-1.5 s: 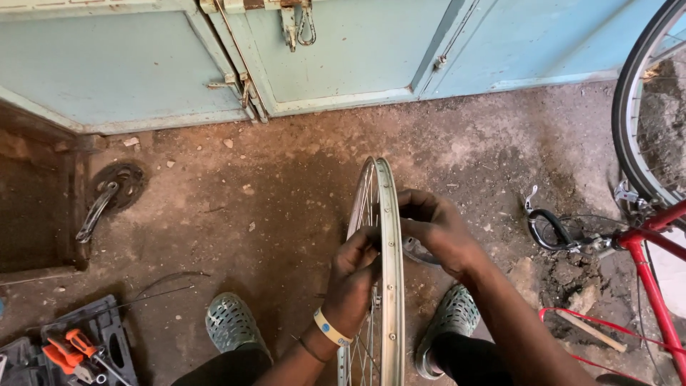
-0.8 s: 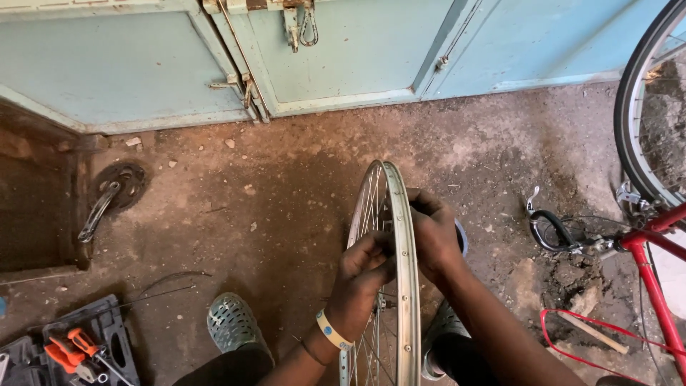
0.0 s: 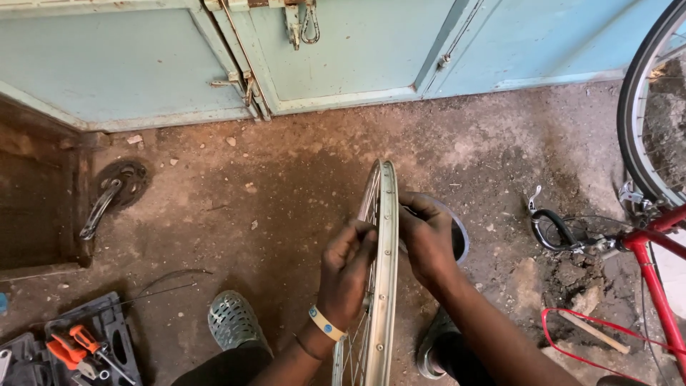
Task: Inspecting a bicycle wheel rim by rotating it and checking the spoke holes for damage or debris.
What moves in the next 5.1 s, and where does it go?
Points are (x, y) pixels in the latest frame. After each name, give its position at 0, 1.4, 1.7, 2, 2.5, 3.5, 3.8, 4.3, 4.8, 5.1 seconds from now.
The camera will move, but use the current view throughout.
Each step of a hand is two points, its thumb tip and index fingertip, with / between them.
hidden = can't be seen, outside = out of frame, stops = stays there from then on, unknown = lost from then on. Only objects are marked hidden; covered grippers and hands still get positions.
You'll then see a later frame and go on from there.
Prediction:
silver spoked bicycle wheel without tire: (374, 281) (359, 247) (364, 247) (371, 251) (375, 253) (374, 257) (378, 258) (375, 258) (377, 258) (371, 260)
left hand: (374, 233)/(386, 239) (358, 227)/(372, 214) (366, 225)/(382, 201) (376, 230)/(397, 212) (369, 225)/(366, 219) (383, 236)/(397, 220) (380, 247)/(387, 208) (382, 240)/(395, 217) (380, 237)/(396, 226) (360, 219)/(354, 204)
right hand: (391, 209)/(383, 201) (405, 205)/(405, 198) (380, 204)/(377, 188) (377, 209)/(370, 201) (374, 215)/(384, 209) (382, 208)/(368, 197) (375, 215)/(371, 205) (381, 212)/(381, 208) (381, 208)/(380, 206) (375, 211)/(378, 206)

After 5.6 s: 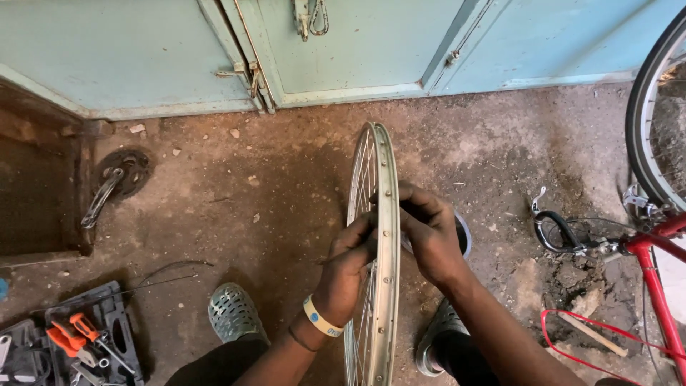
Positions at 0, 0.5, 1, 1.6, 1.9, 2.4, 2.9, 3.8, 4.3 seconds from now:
silver spoked bicycle wheel without tire: (377, 259) (381, 260) (385, 260) (385, 260) (377, 262) (378, 268) (379, 268) (389, 272) (393, 272)
left hand: (384, 232)/(397, 213) (386, 236)/(401, 227) (393, 248)/(393, 232) (395, 258)/(393, 233) (371, 219)/(371, 203) (394, 245)/(399, 220) (390, 244)/(400, 216) (395, 253)/(412, 229) (399, 257)/(420, 228)
right hand: (387, 210)/(379, 201) (382, 215)/(381, 209) (387, 213)/(386, 201) (388, 212)/(387, 203) (378, 217)/(385, 206) (404, 214)/(406, 199) (407, 209)/(406, 199) (410, 209)/(409, 198) (392, 196)/(387, 216)

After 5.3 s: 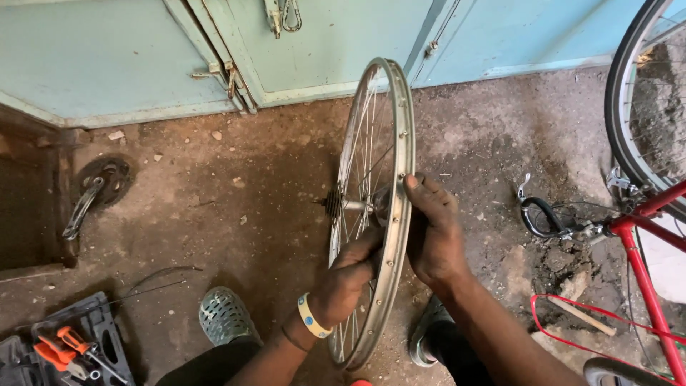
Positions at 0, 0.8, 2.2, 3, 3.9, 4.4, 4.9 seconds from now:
silver spoked bicycle wheel without tire: (375, 211) (374, 210) (356, 204) (342, 209) (382, 228) (387, 231) (391, 236)
left hand: (387, 261)/(409, 225) (393, 263)/(410, 242) (377, 249)/(390, 215) (340, 214)/(343, 207) (415, 277)/(423, 272) (426, 288)/(435, 292) (427, 316)/(436, 309)
right hand: (408, 184)/(400, 194) (406, 184)/(393, 193) (375, 204)/(363, 198) (373, 192)/(373, 185) (431, 148)/(420, 168) (436, 142)/(417, 163) (446, 149)/(420, 166)

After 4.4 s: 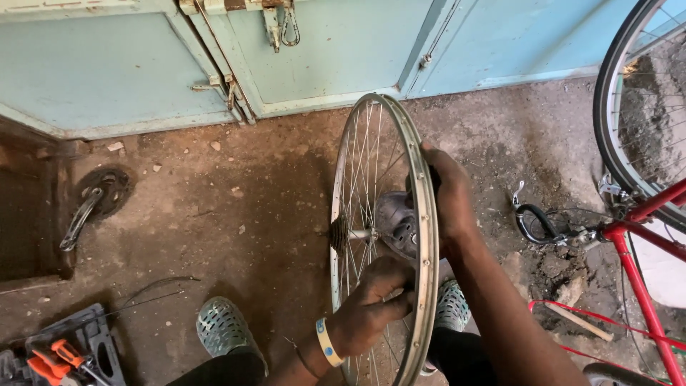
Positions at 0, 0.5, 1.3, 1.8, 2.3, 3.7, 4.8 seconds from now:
silver spoked bicycle wheel without tire: (384, 238) (388, 243) (369, 230) (350, 223) (349, 222) (363, 214) (341, 207)
left hand: (423, 293)/(432, 297) (424, 321)/(433, 314) (388, 262)/(405, 245) (358, 230)/(371, 216) (361, 229)/(372, 213) (389, 254)/(396, 238) (358, 225)/(371, 198)
right hand: (430, 152)/(412, 172) (440, 158)/(415, 174) (397, 177)/(387, 161) (366, 200)/(360, 197) (368, 198)/(360, 197) (388, 174)/(385, 168) (354, 240)/(366, 202)

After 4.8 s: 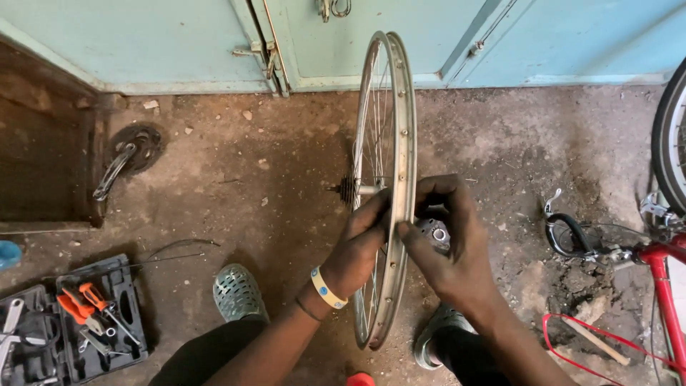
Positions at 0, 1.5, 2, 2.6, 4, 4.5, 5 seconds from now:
silver spoked bicycle wheel without tire: (385, 191) (392, 194) (396, 196) (397, 199) (384, 214) (380, 216) (403, 227)
left hand: (400, 212)/(416, 186) (417, 237)/(430, 213) (421, 244)/(433, 214) (423, 253)/(439, 218) (394, 215)/(384, 192) (390, 218)/(398, 191) (433, 264)/(445, 256)
right hand: (396, 227)/(412, 189) (442, 196)/(431, 174) (447, 194)/(437, 181) (449, 191)/(440, 180) (394, 203)/(392, 196) (413, 197)/(413, 186) (416, 187)/(413, 168)

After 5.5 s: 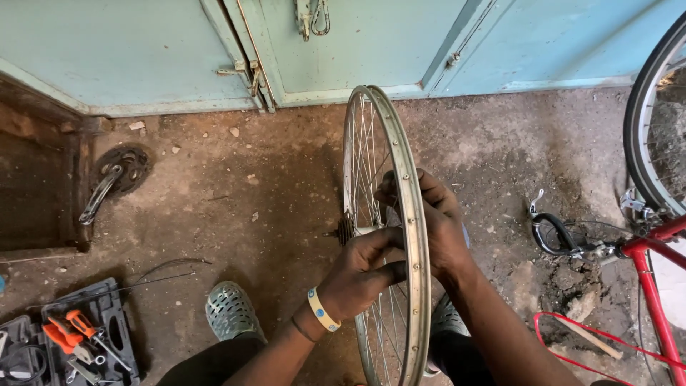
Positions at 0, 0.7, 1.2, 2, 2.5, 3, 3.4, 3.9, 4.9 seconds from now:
silver spoked bicycle wheel without tire: (387, 236) (377, 238) (377, 249) (388, 255) (393, 229) (402, 213) (406, 217) (404, 221) (407, 235)
left hand: (414, 270)/(420, 250) (374, 227)/(375, 229) (388, 246)/(393, 238) (413, 270)/(409, 266) (409, 278)/(428, 268) (419, 284)/(430, 267) (427, 295)/(444, 273) (424, 313)/(446, 291) (406, 355)/(419, 353)
right hand: (399, 196)/(390, 178) (395, 201)/(385, 194) (411, 177)/(395, 173) (407, 196)/(395, 178) (428, 190)/(402, 180) (454, 168)/(413, 187) (441, 177)/(422, 194) (454, 167)/(455, 179) (432, 172)/(423, 139)

